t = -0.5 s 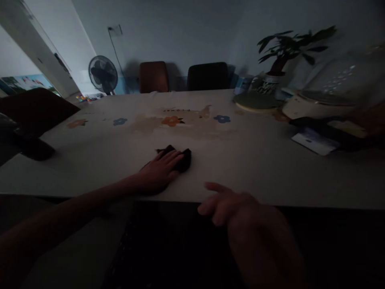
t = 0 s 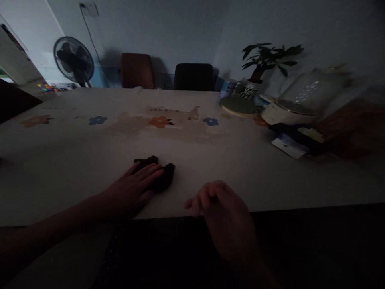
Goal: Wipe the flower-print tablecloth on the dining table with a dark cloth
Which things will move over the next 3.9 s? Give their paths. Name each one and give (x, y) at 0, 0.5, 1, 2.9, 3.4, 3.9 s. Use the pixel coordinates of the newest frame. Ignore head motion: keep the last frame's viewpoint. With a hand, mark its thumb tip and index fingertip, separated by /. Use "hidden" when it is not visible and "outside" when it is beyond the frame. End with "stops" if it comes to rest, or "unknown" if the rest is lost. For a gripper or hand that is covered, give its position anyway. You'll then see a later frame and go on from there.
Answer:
dark cloth: (153, 173) (63, 139) (70, 145) (88, 150) (84, 128) (118, 149)
left hand: (151, 189)/(163, 171) (74, 130)/(72, 128) (79, 143)/(77, 135) (95, 151)/(100, 139) (93, 126)/(93, 121) (124, 155)/(126, 143)
right hand: (214, 184)/(211, 202) (244, 162)/(247, 168) (244, 164)/(251, 173) unknown

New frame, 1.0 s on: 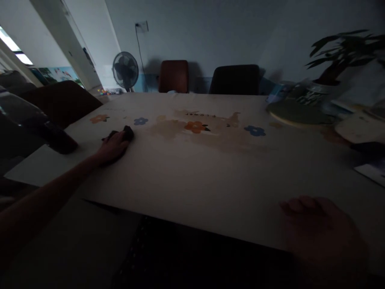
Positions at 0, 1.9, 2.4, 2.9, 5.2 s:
dark cloth: (119, 140) (131, 146) (130, 127) (155, 149) (133, 149)
left hand: (126, 140)/(124, 133) (137, 148)/(141, 138) (137, 126)/(136, 121) (160, 155)/(161, 144) (137, 152)/(139, 143)

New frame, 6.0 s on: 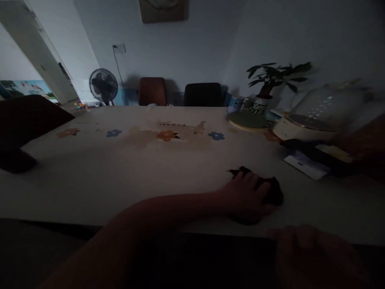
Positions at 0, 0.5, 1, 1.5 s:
dark cloth: (257, 191) (190, 174) (101, 160) (144, 183)
left hand: (278, 208)/(267, 186) (188, 178)/(191, 173) (98, 148)/(107, 153) (94, 172)/(104, 167)

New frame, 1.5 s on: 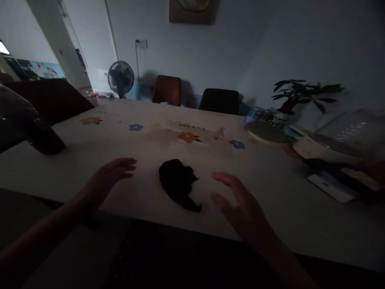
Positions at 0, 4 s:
dark cloth: (178, 183) (243, 172)
right hand: (213, 192)/(210, 179) (235, 177)/(233, 166)

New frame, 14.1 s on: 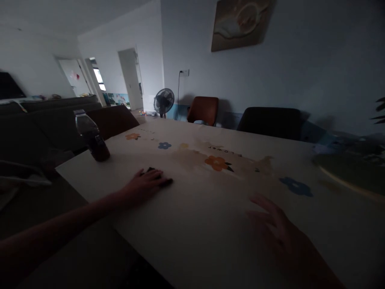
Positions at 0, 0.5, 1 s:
dark cloth: (153, 178) (138, 142) (137, 141)
left hand: (156, 187)/(167, 179) (143, 141)/(145, 138) (142, 141)/(143, 138)

